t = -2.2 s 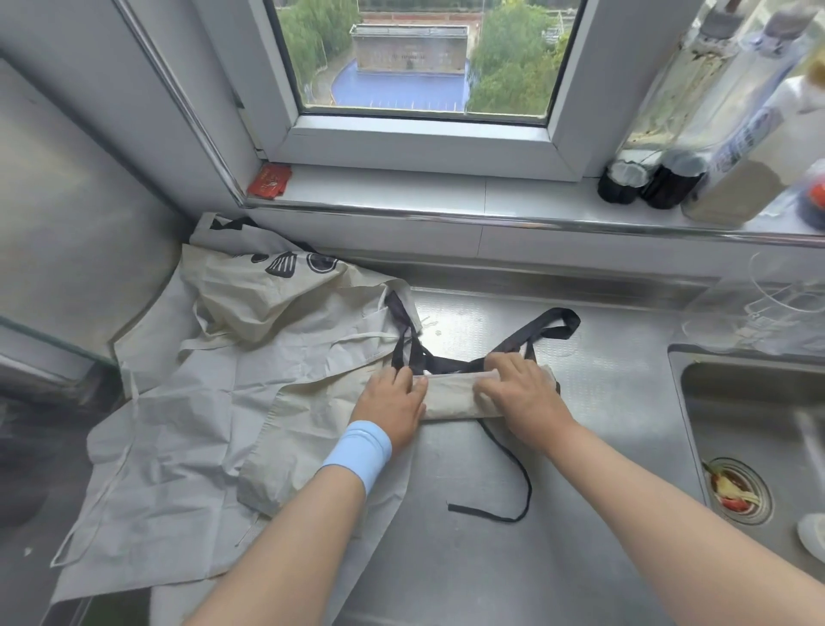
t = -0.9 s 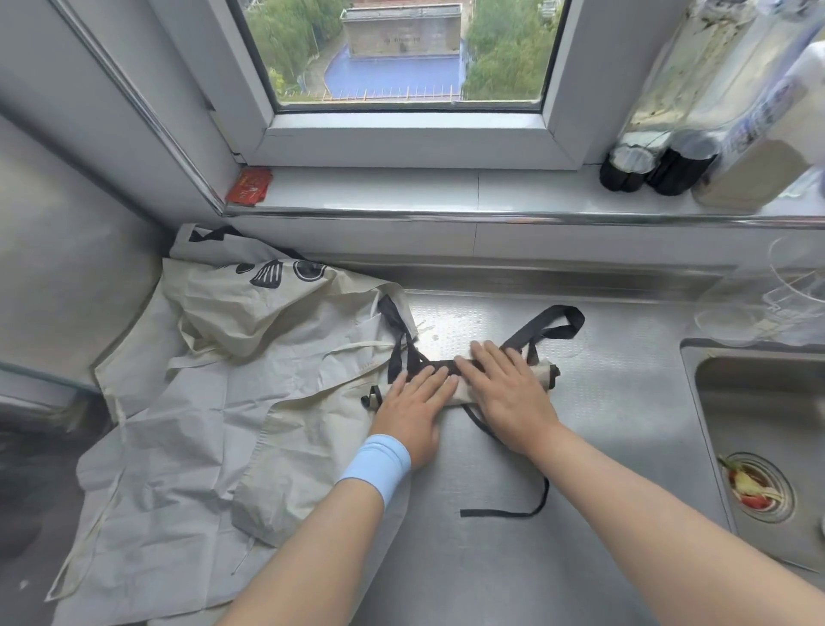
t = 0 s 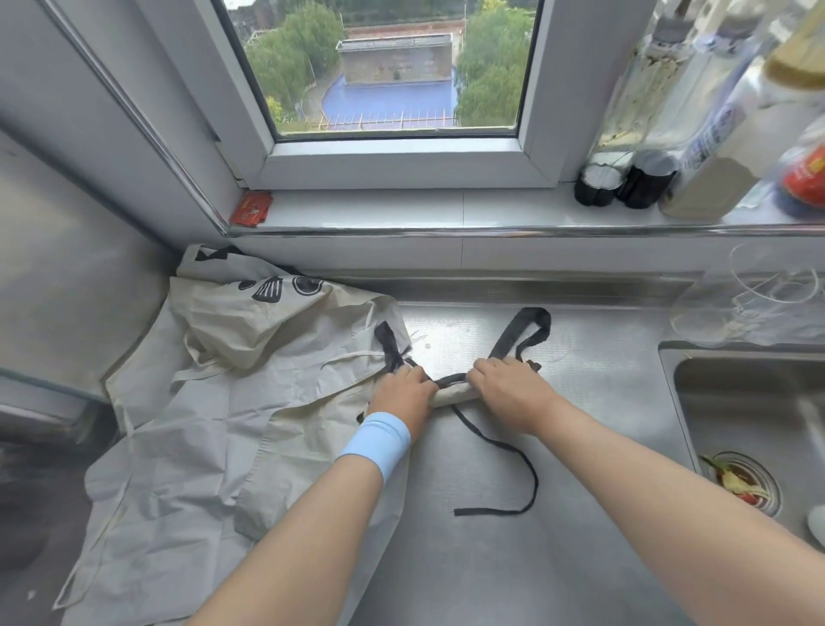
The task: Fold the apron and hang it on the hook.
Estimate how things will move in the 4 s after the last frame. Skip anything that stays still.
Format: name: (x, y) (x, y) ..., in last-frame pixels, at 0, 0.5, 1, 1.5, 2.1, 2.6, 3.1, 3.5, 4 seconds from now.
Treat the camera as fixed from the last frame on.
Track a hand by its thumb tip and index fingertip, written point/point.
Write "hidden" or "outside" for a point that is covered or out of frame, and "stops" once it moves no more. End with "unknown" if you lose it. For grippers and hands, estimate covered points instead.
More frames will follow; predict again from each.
beige apron with black straps: (452, 391) (436, 399) (377, 455) (277, 531) (146, 405) (158, 360) (132, 363) (150, 387) (119, 360)
left hand: (426, 400)/(433, 387) (406, 416)/(421, 406) (367, 499)/(366, 482) (278, 571)/(330, 543) (167, 422)/(185, 389) (177, 383)/(199, 373) (127, 447)/(162, 434) (154, 493)/(160, 297) (153, 456)/(195, 321)
right hand: (496, 384)/(485, 388) (460, 402)/(469, 391) (421, 426)/(447, 398) (416, 495)/(346, 381) (379, 455)/(363, 463) (264, 324)/(104, 212) (255, 280)/(164, 199) (192, 310)/(142, 315) (192, 310)/(154, 311)

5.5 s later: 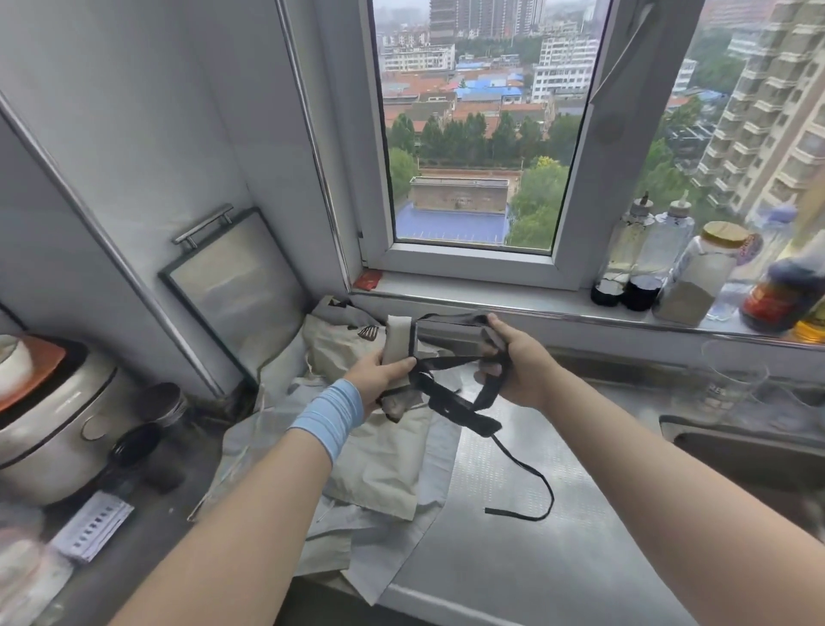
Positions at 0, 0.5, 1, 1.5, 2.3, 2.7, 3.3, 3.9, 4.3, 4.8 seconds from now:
beige apron with black straps: (400, 355) (416, 347) (439, 359) (432, 380) (434, 379) (457, 472) (454, 487) (444, 485) (450, 492) (456, 489)
left hand: (414, 363)/(413, 358) (424, 354)/(424, 362) (448, 367)/(456, 369) (443, 371)/(449, 385) (444, 364)/(451, 381) (467, 465)/(466, 479) (442, 473)/(445, 475) (440, 468)/(429, 473) (461, 480)/(457, 472) (445, 491)/(450, 474)
right hand: (485, 318)/(484, 338) (504, 348)/(519, 363) (459, 353)/(456, 362) (447, 364)/(450, 369) (476, 409)/(469, 412) (503, 468)/(502, 466) (449, 459)/(460, 437) (435, 461)/(463, 445) (461, 433)/(474, 457) (516, 440)/(514, 444)

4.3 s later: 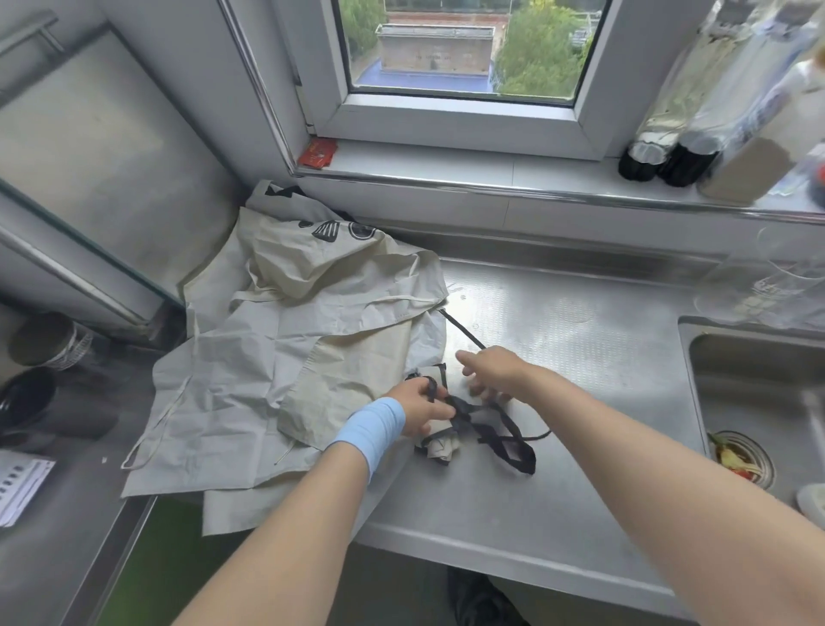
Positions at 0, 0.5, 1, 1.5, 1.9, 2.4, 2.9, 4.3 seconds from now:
beige apron with black straps: (438, 423) (446, 422) (445, 416) (446, 421) (441, 424) (425, 430) (426, 437) (396, 421)
left hand: (453, 410)/(447, 399) (432, 423)/(438, 404) (424, 412)/(448, 393) (438, 395)/(446, 360) (440, 400)/(448, 382) (408, 410)/(419, 408) (410, 400)/(416, 390) (376, 391)/(357, 384)
right hand: (452, 355)/(466, 380) (520, 361)/(519, 367) (464, 374)/(459, 383) (448, 399)/(445, 409) (433, 399)/(431, 411) (424, 400)/(414, 413) (417, 411)/(424, 421) (391, 386)/(389, 395)

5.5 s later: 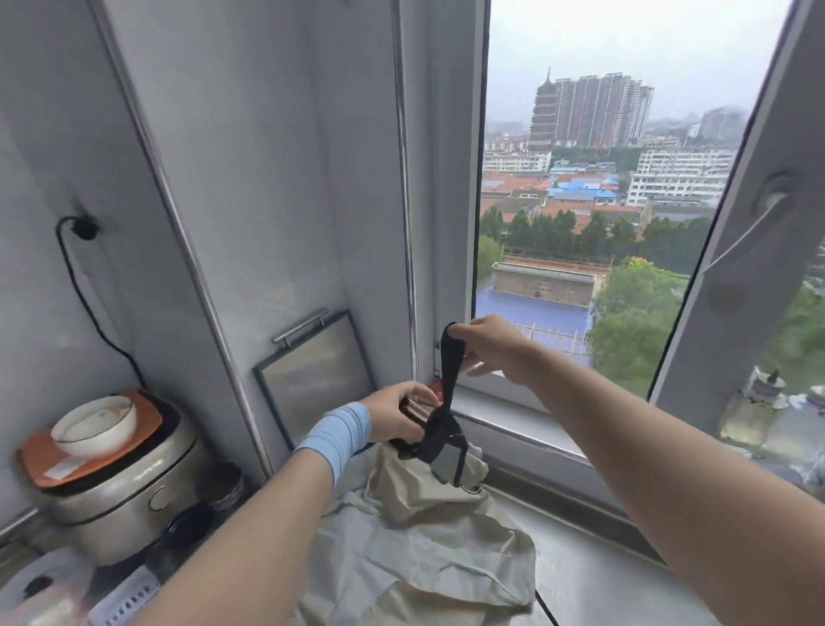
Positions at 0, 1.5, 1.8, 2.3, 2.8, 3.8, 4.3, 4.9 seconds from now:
beige apron with black straps: (440, 447) (359, 125) (362, 138) (361, 153) (362, 175) (359, 173) (360, 168) (354, 159)
left hand: (419, 434)/(437, 406) (311, 111)/(320, 92) (320, 126)/(328, 111) (326, 146)/(331, 131) (329, 148)/(334, 142) (333, 194)/(335, 139) (337, 177)/(331, 172) (306, 165)/(305, 154)
right hand: (452, 333)/(449, 349) outside outside (359, 106)/(365, 120) (350, 127)/(354, 135) (356, 190)/(357, 121) (356, 164)/(356, 128) (354, 151)/(355, 138)

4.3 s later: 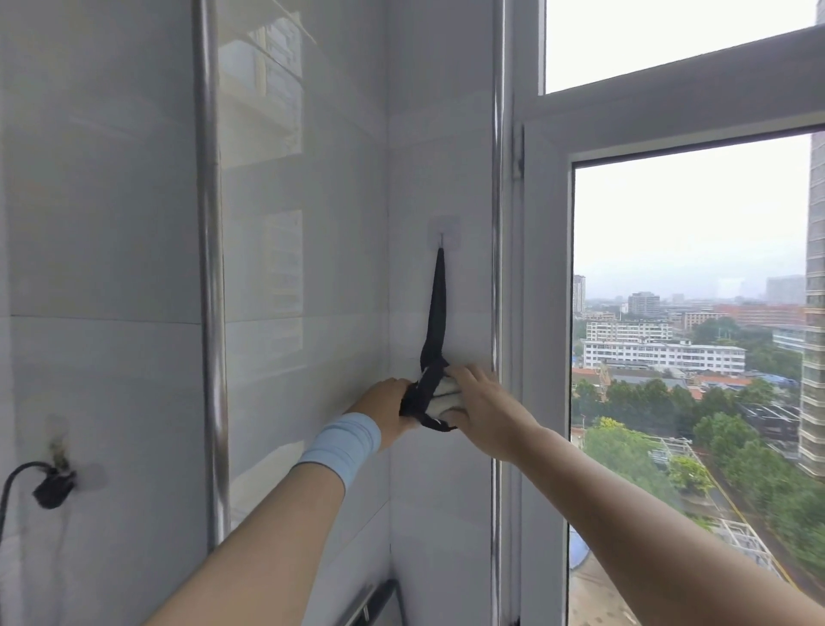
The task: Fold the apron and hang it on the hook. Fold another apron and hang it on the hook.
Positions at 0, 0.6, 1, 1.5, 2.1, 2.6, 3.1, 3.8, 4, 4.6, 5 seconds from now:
beige apron with black straps: (433, 398) (428, 389) (423, 387) (410, 382) (429, 406) (431, 403) (443, 396) (447, 440) hidden hidden hidden
left hand: (419, 418)/(412, 412) (383, 404)/(388, 396) (376, 410)/(387, 408) (419, 417)/(420, 430) (406, 412)/(414, 393) (409, 411)/(413, 390) (442, 440)/(448, 434) outside outside outside outside
right hand: (448, 407)/(446, 364) (448, 393)/(448, 378) (448, 391)/(448, 387) (434, 384)/(431, 375) (441, 420)/(446, 392) (442, 423)/(450, 376) (507, 459)/(493, 458) outside outside outside outside

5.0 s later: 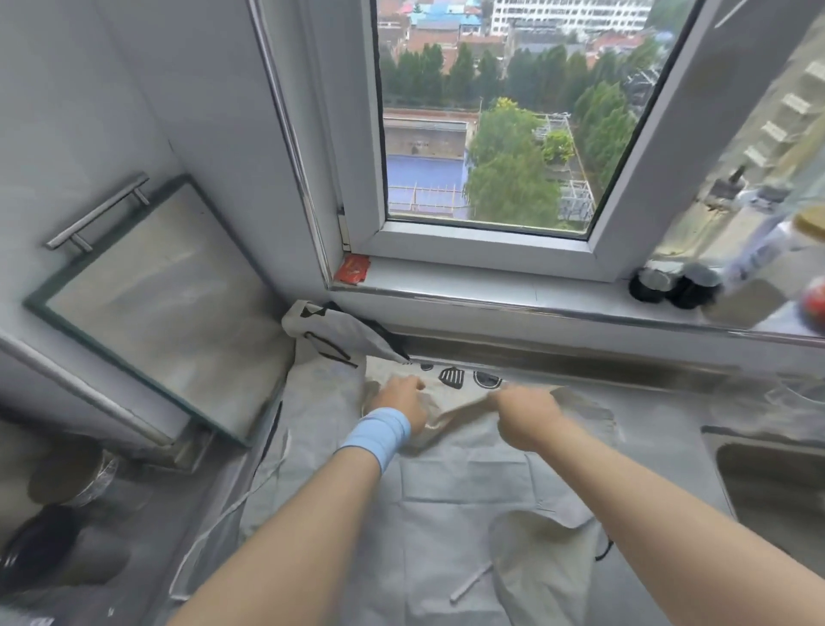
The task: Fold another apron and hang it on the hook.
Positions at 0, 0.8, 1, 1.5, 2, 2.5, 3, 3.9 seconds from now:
printed beige apron with white ties: (438, 488) (447, 463) (445, 485) (456, 509) (506, 576) (503, 562) (514, 623) (555, 594)
left hand: (420, 408)/(420, 384) (391, 367)/(377, 347) (406, 422)/(418, 413) (459, 562)/(456, 519) outside/(476, 603) outside outside (454, 571)/(460, 556)
right hand: (513, 414)/(495, 407) (464, 367)/(456, 330) (453, 432)/(432, 431) (543, 571)/(544, 564) outside/(532, 604) outside outside (558, 569)/(522, 502)

